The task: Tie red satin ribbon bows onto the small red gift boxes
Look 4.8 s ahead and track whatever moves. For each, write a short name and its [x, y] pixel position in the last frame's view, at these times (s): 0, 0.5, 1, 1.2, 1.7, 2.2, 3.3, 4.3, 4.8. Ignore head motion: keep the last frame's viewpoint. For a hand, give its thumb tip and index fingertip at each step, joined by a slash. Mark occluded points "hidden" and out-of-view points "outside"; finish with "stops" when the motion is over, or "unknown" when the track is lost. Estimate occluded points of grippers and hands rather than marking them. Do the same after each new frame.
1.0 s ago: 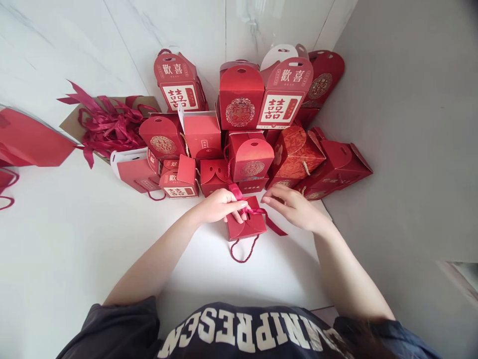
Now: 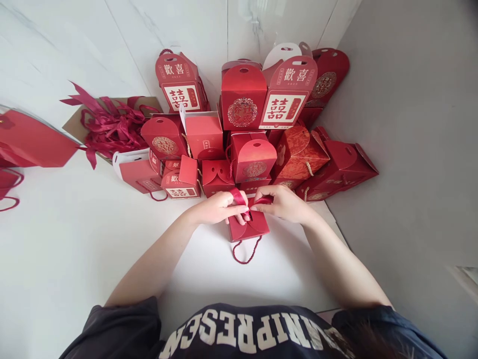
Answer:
red satin ribbon: [247, 204] [242, 204] [242, 209] [245, 214] [243, 217] [241, 215] [244, 207] [239, 214] [237, 215]
left hand: [250, 209]/[246, 213] [252, 202]/[246, 207] [248, 216]/[249, 215] [248, 219]/[249, 217] [238, 211]/[245, 212] [238, 210]/[242, 211] [240, 211]/[243, 211] [237, 214]/[240, 212] [222, 210]/[219, 223]
right hand: [253, 208]/[257, 209] [256, 226]/[252, 228] [256, 236]/[252, 232] [256, 216]/[253, 215] [252, 210]/[247, 211] [253, 211]/[249, 206] [274, 197]/[266, 193] [246, 213]/[259, 215] [250, 215]/[258, 222]

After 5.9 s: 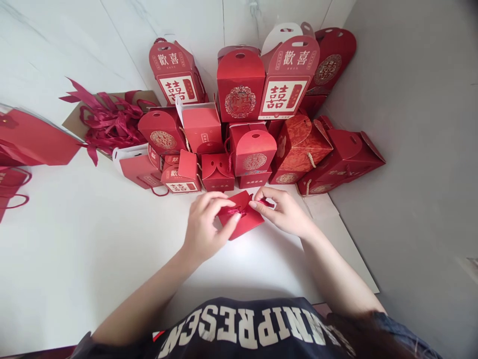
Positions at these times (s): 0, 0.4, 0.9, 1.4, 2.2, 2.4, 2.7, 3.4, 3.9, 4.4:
left hand: [232, 214]/[231, 207] [236, 213]/[238, 210] [226, 211]/[222, 208] [226, 218]/[212, 229] [224, 214]/[216, 216] [238, 217]/[232, 207] [238, 216]/[236, 214] [228, 219]/[217, 231] [223, 218]/[214, 231] [221, 227]/[222, 234]
right hand: [253, 203]/[260, 209] [251, 203]/[257, 209] [252, 204]/[259, 215] [247, 212]/[251, 218] [248, 210]/[253, 217] [248, 211]/[253, 218] [249, 209]/[255, 216] [251, 206]/[258, 214] [253, 204]/[262, 213] [254, 201]/[261, 211]

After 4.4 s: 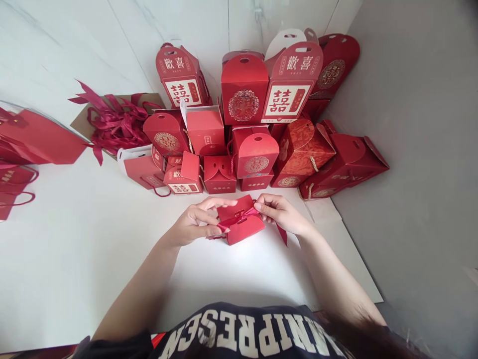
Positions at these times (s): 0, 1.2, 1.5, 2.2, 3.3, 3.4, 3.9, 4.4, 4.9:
red satin ribbon: [239, 217] [238, 209] [235, 212] [238, 217] [238, 216] [238, 215] [237, 214] [242, 208] [244, 208]
left hand: [222, 229]/[223, 235] [235, 202]/[233, 211] [214, 213]/[211, 221] [223, 228]/[223, 235] [225, 215]/[221, 225] [225, 219]/[222, 226] [215, 225]/[218, 229] [238, 206]/[242, 202] [239, 211]/[242, 211]

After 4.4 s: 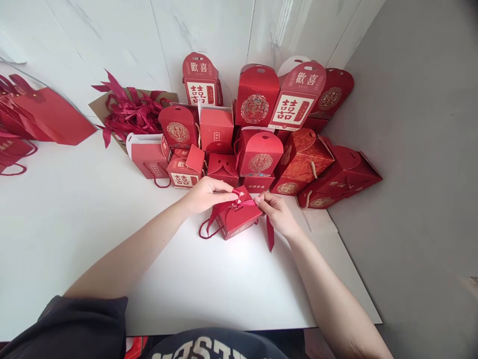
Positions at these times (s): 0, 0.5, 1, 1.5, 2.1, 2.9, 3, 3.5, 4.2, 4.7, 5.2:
red satin ribbon: [241, 202] [243, 202] [243, 206] [231, 204] [233, 204] [234, 204] [234, 203] [234, 204] [233, 207] [233, 206] [239, 204]
left hand: [238, 197]/[242, 196] [239, 202]/[241, 204] [235, 207]/[237, 200] [235, 210]/[237, 205] [236, 206]/[235, 208] [234, 206]/[228, 202] [235, 206]/[228, 203] [236, 207]/[227, 204] [236, 203]/[233, 202] [234, 208]/[236, 204] [231, 202]/[236, 205]
right hand: [256, 198]/[261, 209] [255, 198]/[260, 209] [253, 207]/[247, 208] [238, 203]/[228, 206] [239, 205]/[239, 204] [236, 206]/[238, 205] [236, 207]/[238, 204] [236, 203]/[235, 203] [242, 207]/[236, 210] [242, 205]/[237, 210] [244, 207]/[246, 205]

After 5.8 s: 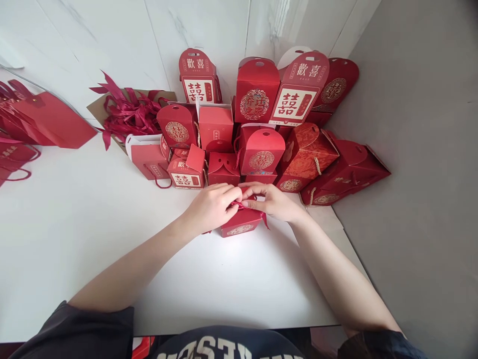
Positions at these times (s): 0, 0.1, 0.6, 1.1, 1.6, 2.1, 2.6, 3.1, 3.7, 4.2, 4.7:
left hand: [236, 201]/[236, 204] [236, 201]/[237, 204] [231, 203]/[227, 204] [231, 205]/[226, 211] [220, 210]/[217, 212] [240, 204]/[239, 200] [229, 210]/[230, 201] [229, 211]/[235, 209] [229, 203]/[227, 208] [237, 208]/[235, 210] [239, 208]/[229, 213]
right hand: [243, 204]/[239, 203] [243, 204]/[239, 202] [244, 204]/[240, 204] [248, 204]/[248, 207] [258, 203]/[260, 204] [265, 193]/[257, 194] [258, 198]/[249, 196] [252, 203]/[257, 206] [252, 209]/[258, 206] [252, 205]/[260, 211] [252, 202]/[264, 212]

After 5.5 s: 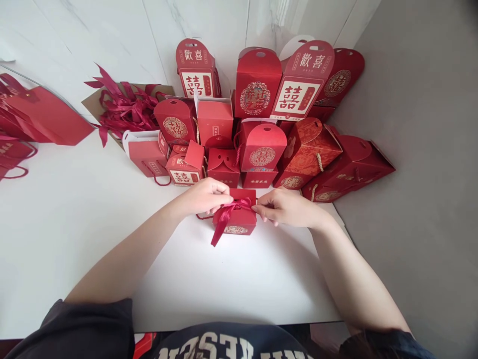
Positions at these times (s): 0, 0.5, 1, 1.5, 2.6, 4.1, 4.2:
left hand: [232, 201]/[220, 207] [235, 202]/[228, 211] [235, 198]/[222, 207] [235, 202]/[220, 209] [232, 208]/[219, 212] [225, 208]/[215, 213] [224, 208]/[216, 213]
right hand: [256, 209]/[270, 222] [260, 194]/[255, 196] [246, 204]/[250, 209] [248, 201]/[257, 208] [252, 202]/[257, 211] [256, 199]/[258, 212] [256, 201]/[261, 212]

